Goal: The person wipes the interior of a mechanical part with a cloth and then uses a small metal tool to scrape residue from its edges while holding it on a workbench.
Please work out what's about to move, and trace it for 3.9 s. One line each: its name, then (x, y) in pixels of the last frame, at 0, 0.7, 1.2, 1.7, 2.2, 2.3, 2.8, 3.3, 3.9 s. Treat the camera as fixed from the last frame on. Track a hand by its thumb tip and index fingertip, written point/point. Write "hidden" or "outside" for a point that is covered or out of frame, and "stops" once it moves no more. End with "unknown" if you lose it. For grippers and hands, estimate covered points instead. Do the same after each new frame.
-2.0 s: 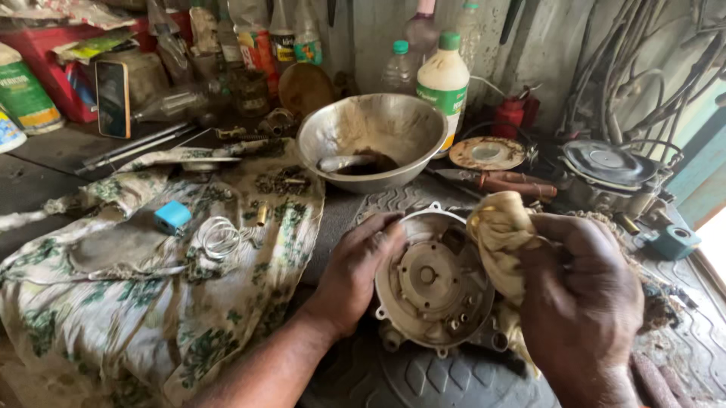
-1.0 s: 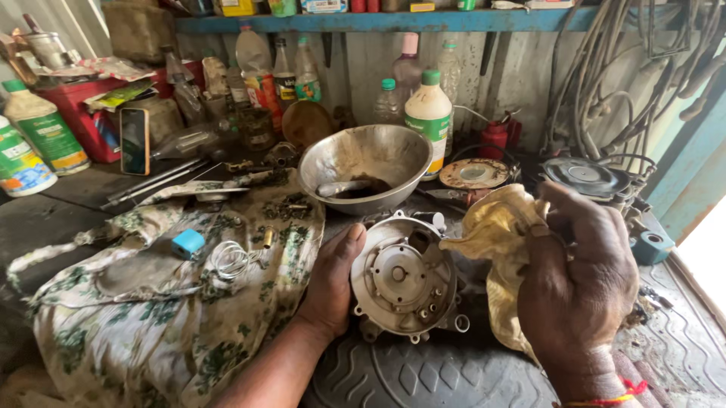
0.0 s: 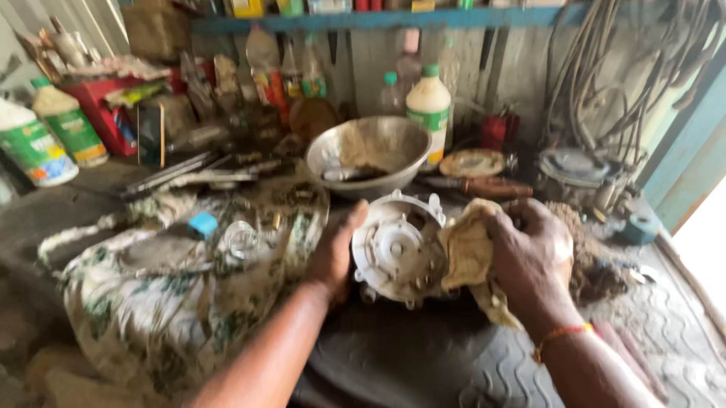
round aluminium housing: (399, 250) (400, 261) (396, 251) (401, 254) (401, 249) (402, 250) (386, 235) (351, 214) (356, 218)
pale yellow wiping cloth: (474, 252) (453, 274) (467, 251) (420, 262) (428, 238) (455, 235) (528, 117) (484, 193) (484, 193)
flat metal scraper blade: hidden hidden hidden hidden hidden hidden hidden (371, 283) (403, 277)
left hand: (360, 212)/(384, 217) (357, 214)/(371, 206) (346, 214)/(363, 210) (381, 225)/(393, 221) (370, 216)/(390, 213) (367, 216)/(386, 209) (341, 203)/(360, 200) (291, 191)/(338, 179) (301, 197)/(337, 186)
right hand: (491, 218)/(501, 224) (450, 232)/(466, 235) (460, 224)/(467, 228) (413, 258)/(405, 238) (417, 279)/(399, 268) (428, 267)/(420, 265) (548, 68)/(549, 55) (393, 277)/(396, 265) (401, 271)/(417, 258)

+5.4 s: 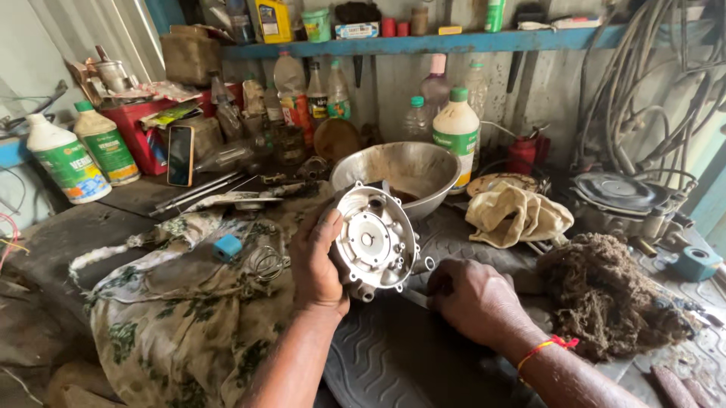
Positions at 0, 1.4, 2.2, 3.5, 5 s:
round aluminium housing: (372, 239) (404, 240) (426, 289) (408, 299) (409, 298)
flat metal scraper blade: (420, 299) (487, 295) (501, 284) (482, 298) (484, 302)
left hand: (329, 215)/(339, 199) (350, 231)/(357, 211) (392, 232)/(403, 236) (391, 227)/(410, 253) (388, 231)/(408, 253)
right hand: (426, 300)/(436, 284) (478, 259)/(474, 261) (486, 251)/(482, 253) (497, 306)/(496, 296) (500, 310)/(497, 301)

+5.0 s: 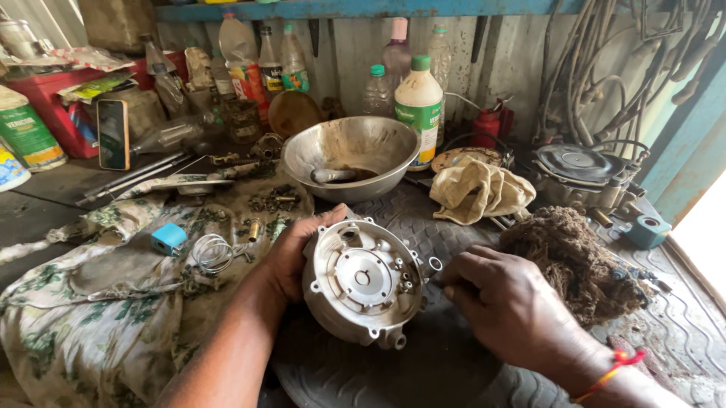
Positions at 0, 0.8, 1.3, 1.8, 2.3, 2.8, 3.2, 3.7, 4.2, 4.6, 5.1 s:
round aluminium housing: (363, 281) (364, 282) (361, 278) (361, 263) (352, 268) (410, 256) (398, 254) (424, 266) (417, 283) stops
flat metal scraper blade: (438, 282) (438, 276) (433, 270) (434, 288) (435, 305) (463, 243) (457, 223) (447, 216) (424, 227) (415, 227) (407, 227)
left hand: (339, 211)/(362, 233) (338, 207)/(358, 219) (334, 203)/(352, 217) (319, 203)/(338, 191) (298, 189)/(330, 195) (357, 238)/(397, 203) (363, 232)/(385, 200) (382, 226)/(394, 215) (387, 249)/(398, 220) (384, 260)/(404, 228) (381, 265)/(407, 230)
right hand: (454, 290)/(451, 281) (450, 287)/(449, 273) (446, 285)/(445, 271) (462, 264)/(467, 258) (426, 274)/(421, 278) (474, 221)/(461, 220) (461, 224)/(461, 237) (448, 228)/(449, 216) (436, 236)/(438, 223) (425, 238)/(421, 223) (417, 237)/(417, 228)

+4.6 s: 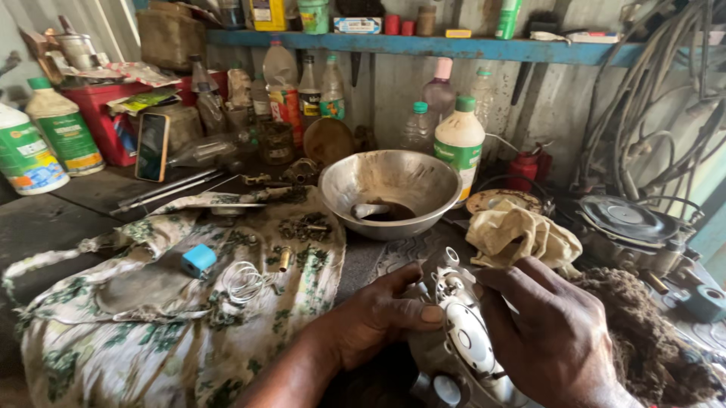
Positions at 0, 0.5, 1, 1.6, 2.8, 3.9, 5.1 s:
flat metal scraper blade: (471, 280) (459, 278) (456, 283) (459, 280) (461, 290) (473, 286) (484, 284)
right hand: (481, 294)/(478, 277) (469, 290)/(470, 280) (464, 295)/(471, 281) (472, 296)/(479, 282) (475, 304)/(477, 294) (479, 298)/(489, 286) (488, 292)/(492, 285)

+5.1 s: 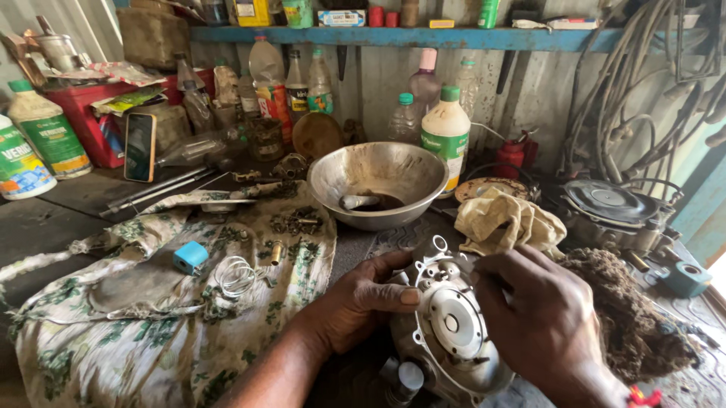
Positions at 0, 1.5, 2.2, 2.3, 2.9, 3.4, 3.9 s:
flat metal scraper blade: (467, 267) (453, 268) (454, 268) (455, 267) (470, 268) (467, 271) (463, 290)
left hand: (413, 294)/(433, 258) (413, 279)/(431, 253) (417, 279)/(431, 254) (415, 279)/(426, 254) (412, 283)/(423, 253) (394, 254)/(425, 264) (399, 257)/(432, 271)
right hand: (471, 275)/(474, 268) (460, 279)/(462, 272) (466, 281)/(468, 277) (466, 282)/(470, 276) (472, 272)/(478, 262) (466, 277)/(474, 269) (458, 283)/(462, 274)

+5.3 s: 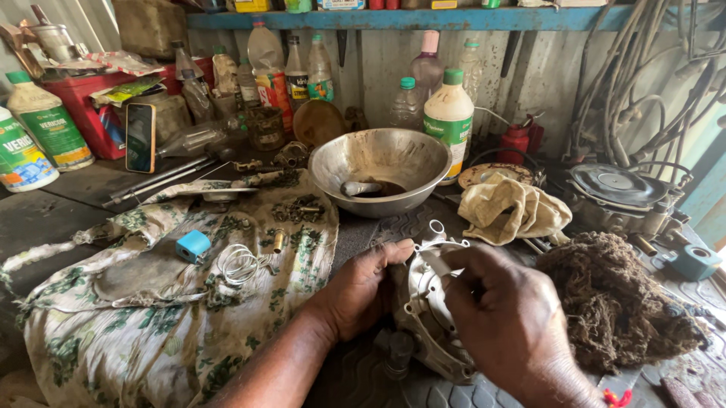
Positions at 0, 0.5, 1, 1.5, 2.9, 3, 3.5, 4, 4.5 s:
round aluminium housing: (440, 308) (450, 309) (442, 310) (448, 309) (444, 291) (456, 298) (452, 307) (460, 313) (447, 309)
flat metal scraper blade: (440, 266) (467, 257) (438, 264) (460, 262) (446, 287) (466, 269) (544, 274) (555, 298) (543, 315)
left hand: (402, 240)/(440, 255) (397, 240)/(435, 249) (395, 240)/(426, 245) (395, 237)/(430, 253) (388, 220)/(412, 222) (400, 231)/(423, 240) (410, 228)/(398, 255) (394, 215)/(401, 255) (377, 204)/(388, 255)
right hand: (449, 277)/(448, 256) (471, 267)/(486, 265) (451, 282)/(459, 273) (471, 265)/(474, 259) (469, 298)/(459, 276) (483, 286)/(468, 262) (551, 287)/(546, 278) (551, 284)/(536, 285) (534, 294)/(516, 293)

